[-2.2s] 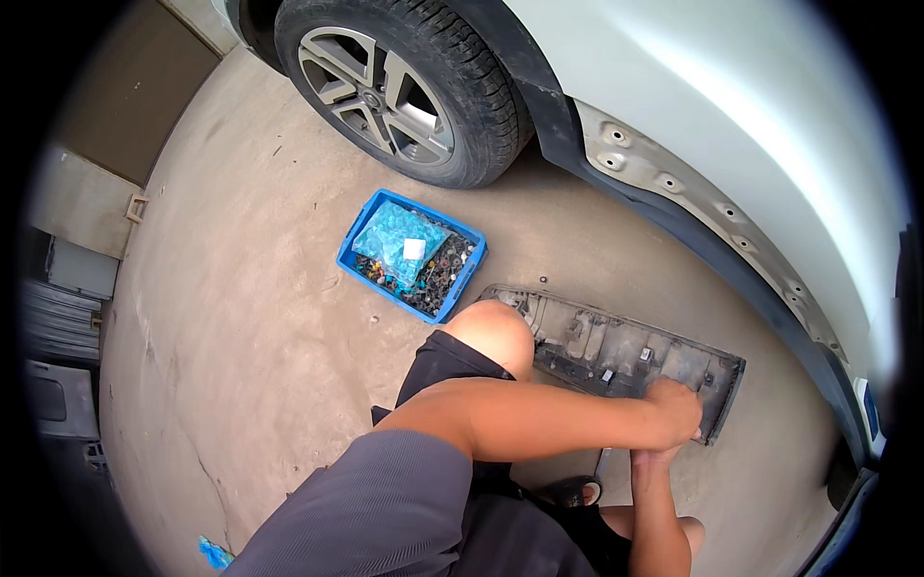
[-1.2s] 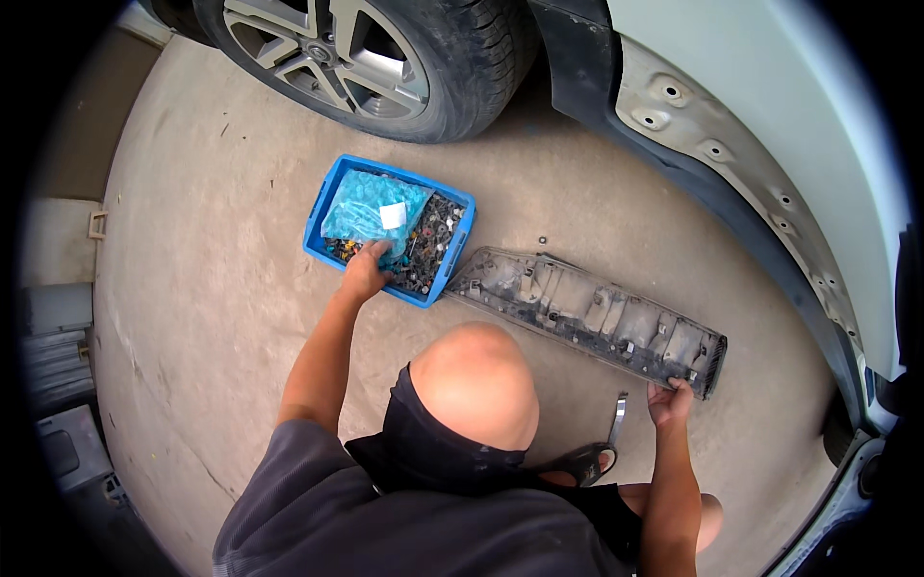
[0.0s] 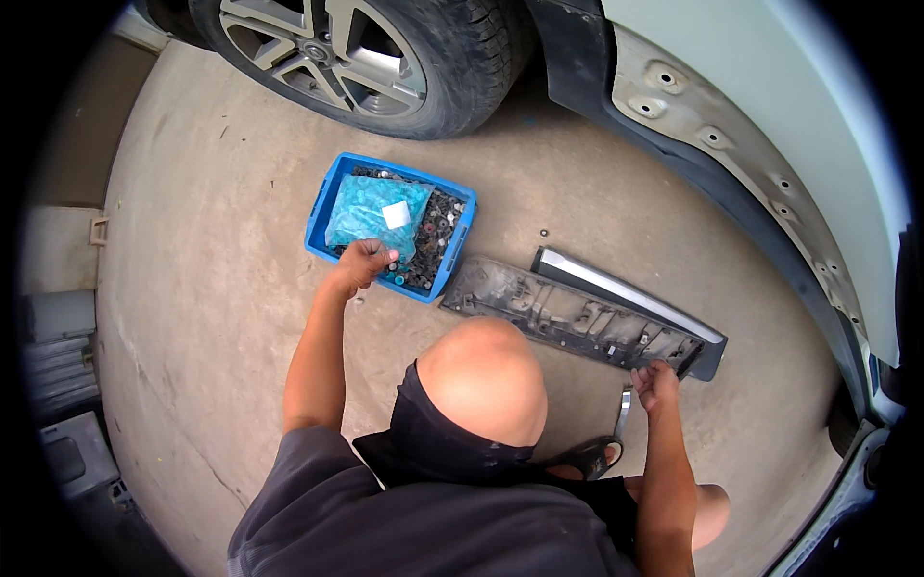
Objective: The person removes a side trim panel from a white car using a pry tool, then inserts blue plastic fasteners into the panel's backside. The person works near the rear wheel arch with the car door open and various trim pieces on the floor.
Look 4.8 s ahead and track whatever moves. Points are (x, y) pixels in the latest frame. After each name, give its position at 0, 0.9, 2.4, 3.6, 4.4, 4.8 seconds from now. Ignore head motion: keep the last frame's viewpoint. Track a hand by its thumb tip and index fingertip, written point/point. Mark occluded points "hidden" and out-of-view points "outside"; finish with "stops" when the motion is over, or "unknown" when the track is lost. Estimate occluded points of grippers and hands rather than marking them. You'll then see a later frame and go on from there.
long dusty grey trim panel: (575, 317) (605, 336) (605, 336) (602, 332) (665, 345) (664, 348)
blue plastic fastener: hidden hidden (716, 294) (667, 340) hidden hidden
left hand: (396, 252)/(384, 268) (637, 297)/(613, 308) (721, 279)/(704, 303) (706, 332)/(696, 339) (642, 386)/(644, 380) (645, 388)/(645, 381)
right hand: (650, 361)/(655, 363) (623, 321)/(623, 302) (709, 304)/(708, 308) (657, 353)/(656, 351) (722, 386)/(721, 377) (726, 388)/(718, 381)

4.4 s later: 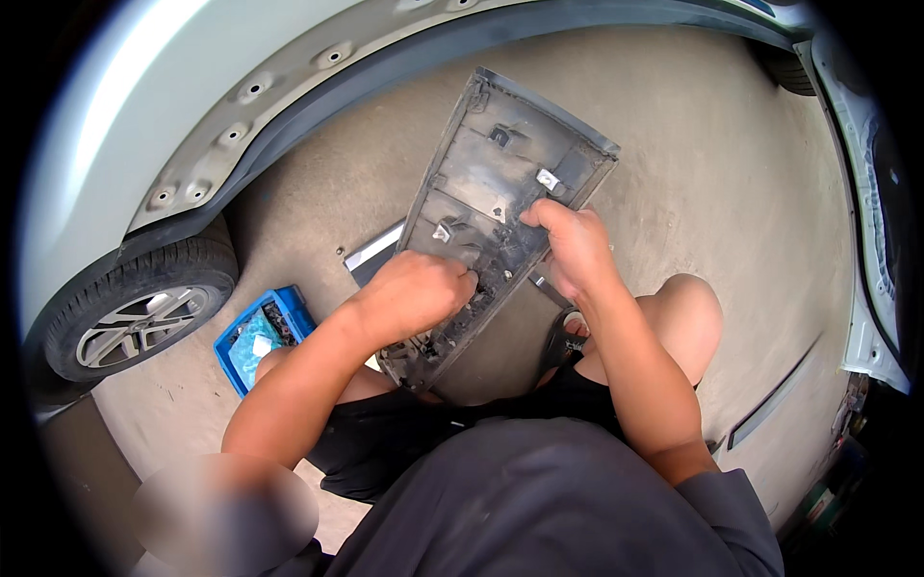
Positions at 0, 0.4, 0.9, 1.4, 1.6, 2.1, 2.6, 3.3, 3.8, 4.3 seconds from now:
long dusty grey trim panel: (479, 224) (476, 230) (478, 229) (480, 224) (489, 237) (473, 265) (401, 258) (393, 351) (410, 364) (414, 365)
metal pry tool: (550, 291) (550, 291) (550, 291) (550, 291) (550, 291) (550, 291) (568, 253) (597, 238) (572, 196) (566, 245)
left hand: (456, 296)/(453, 289) (452, 298)/(448, 292) (451, 312)/(449, 302) (454, 300)/(452, 288) (442, 254)/(408, 240) (452, 270)/(425, 272) (413, 234)/(394, 231) (412, 255)/(392, 260) (415, 244)/(401, 252) (421, 240)/(397, 253)
right hand: (530, 209)/(525, 201) (522, 212)/(516, 212) (525, 218)/(517, 201) (529, 211)/(522, 197) (557, 194)/(547, 179) (555, 198)/(539, 190) (572, 260)/(570, 247) (593, 235)/(591, 230) (515, 165)/(537, 185) (492, 271)/(526, 273)

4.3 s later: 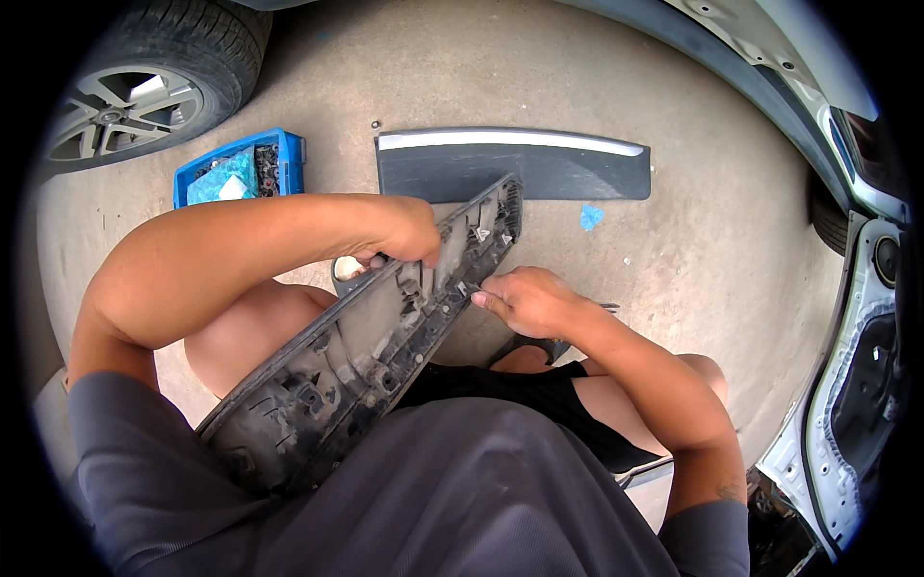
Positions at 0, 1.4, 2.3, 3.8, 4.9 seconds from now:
long dusty grey trim panel: (378, 335) (373, 341) (417, 292) (530, 193) (470, 178)
metal pry tool: (541, 301) (526, 294) (570, 269) (549, 293) (549, 293)
left hand: (436, 262)/(411, 263) (431, 267)/(413, 266) (438, 250)/(411, 249) (519, 117)/(526, 82) (459, 97)/(480, 53)
right hand: (478, 297)/(500, 302) (466, 302)/(487, 305) (552, 273)/(566, 259) (577, 179)/(564, 178) (497, 170)/(498, 181)

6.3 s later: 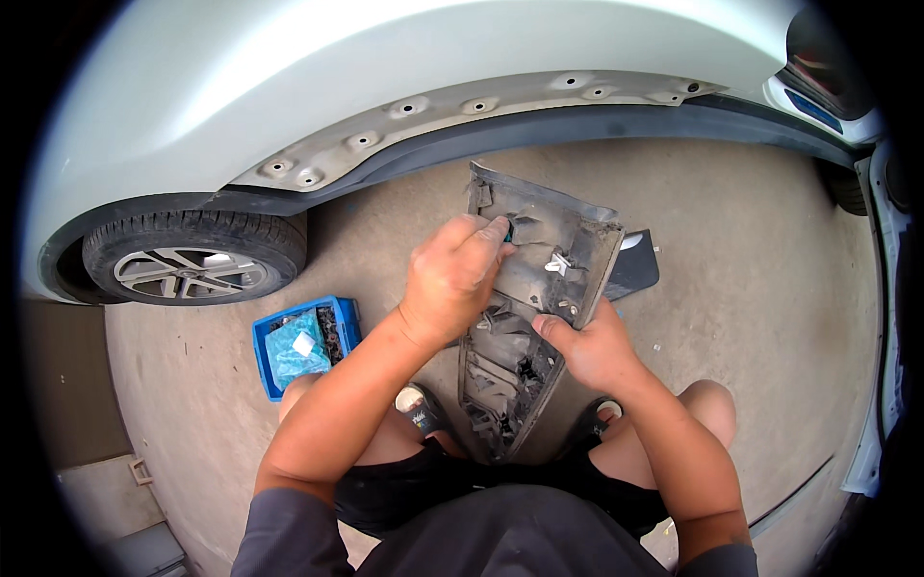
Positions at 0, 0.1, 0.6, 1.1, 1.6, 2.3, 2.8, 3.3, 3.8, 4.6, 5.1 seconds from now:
long dusty grey trim panel: (523, 306) (522, 307) (520, 313) (565, 289) (571, 289) (551, 290) (551, 294) (560, 291) (563, 296) (614, 298) (613, 306)
blue plastic fastener: (508, 231) (509, 233) (506, 244) (566, 205) stops
blue plastic fastener: hidden hidden hidden (470, 248) (548, 331) (569, 340) hidden hidden hidden (651, 301) (651, 301)
left hand: (502, 250)/(506, 221) (502, 250)/(510, 218) (492, 253)/(502, 219) (500, 262)/(496, 234) (551, 342)/(555, 329) (539, 355)/(538, 337) (530, 355)/(525, 348) (535, 354)/(543, 330) (545, 358)/(535, 349) (544, 375)/(548, 374) (548, 397)/(555, 374)
right hand: (540, 318)/(544, 306) (540, 318)/(542, 306) (543, 338)/(541, 302) (585, 287)/(588, 286) (593, 281)/(593, 283) (576, 295)/(580, 297) (569, 296)/(580, 308) (572, 286)/(583, 298) (578, 289)/(587, 300) (671, 255)/(668, 255) (702, 238)/(695, 235)

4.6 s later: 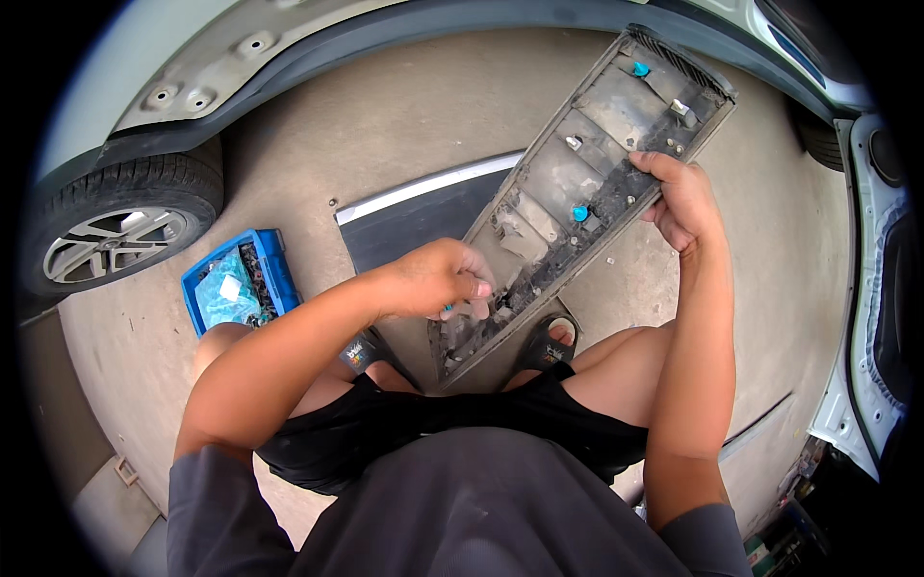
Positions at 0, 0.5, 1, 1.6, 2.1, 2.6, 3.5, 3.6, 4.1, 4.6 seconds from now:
blue plastic fastener: hidden (492, 301) (517, 301) (527, 301) hidden hidden hidden (510, 304) stops
blue plastic fastener: hidden hidden hidden hidden hidden hidden hidden hidden (457, 247) (477, 223)
left hand: (485, 293)/(490, 292) (492, 320)/(498, 292) (502, 305)/(517, 291) (500, 305)/(498, 295) (485, 318)/(501, 296) (493, 316)/(493, 308) (495, 316)/(487, 300) (487, 301)/(488, 283) (492, 231)/(494, 241) (484, 240)/(496, 235)
right hand: (637, 155)/(632, 156) (674, 141)/(666, 137) (660, 136)/(651, 136) (648, 129)/(638, 129) (629, 131)/(622, 133) (635, 137)/(626, 138) (629, 135)/(620, 137) (632, 136)/(623, 137) (641, 137)/(631, 137) (641, 138)/(631, 140)

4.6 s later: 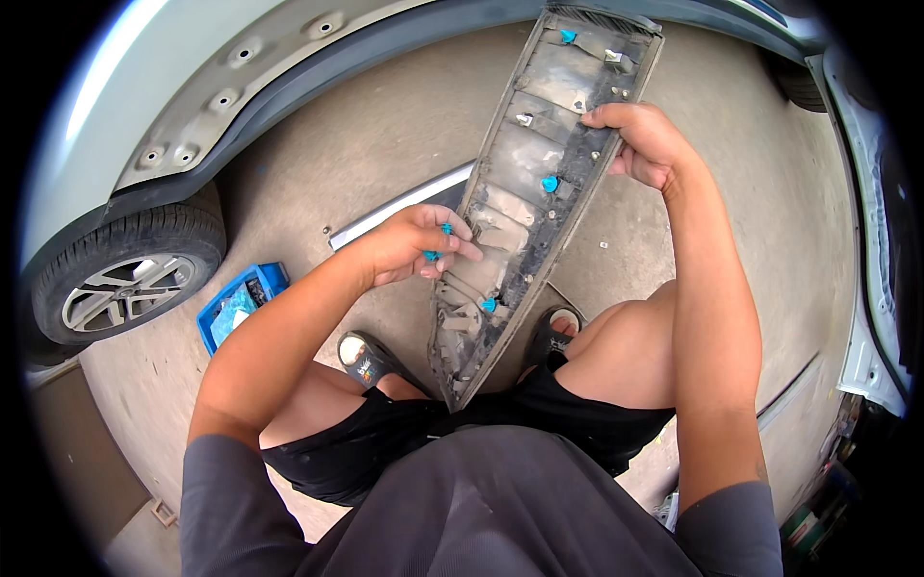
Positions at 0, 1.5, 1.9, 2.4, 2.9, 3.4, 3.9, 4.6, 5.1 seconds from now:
long dusty grey trim panel: (527, 199) (526, 208) (521, 216) (570, 226) (595, 278) (545, 281) (544, 287) (571, 277) (572, 281)
blue plastic fastener: (446, 229) (423, 237) hidden hidden hidden (498, 257) (513, 266) hidden hidden
left hand: (455, 244)/(467, 238) (440, 209)/(453, 216) (434, 234)/(445, 250) (479, 219)/(486, 227) (471, 218)/(477, 215) (501, 267)/(501, 247) (511, 278)/(509, 265) (532, 267)/(510, 263) (531, 267)/(508, 262)
right hand: (589, 115)/(583, 120) (592, 134)/(582, 131) (611, 118)/(597, 123) (657, 121)/(649, 125) (606, 146)/(600, 155) (536, 135)/(539, 141) (532, 140)/(536, 145) (543, 141)/(543, 150) (541, 142)/(539, 151)

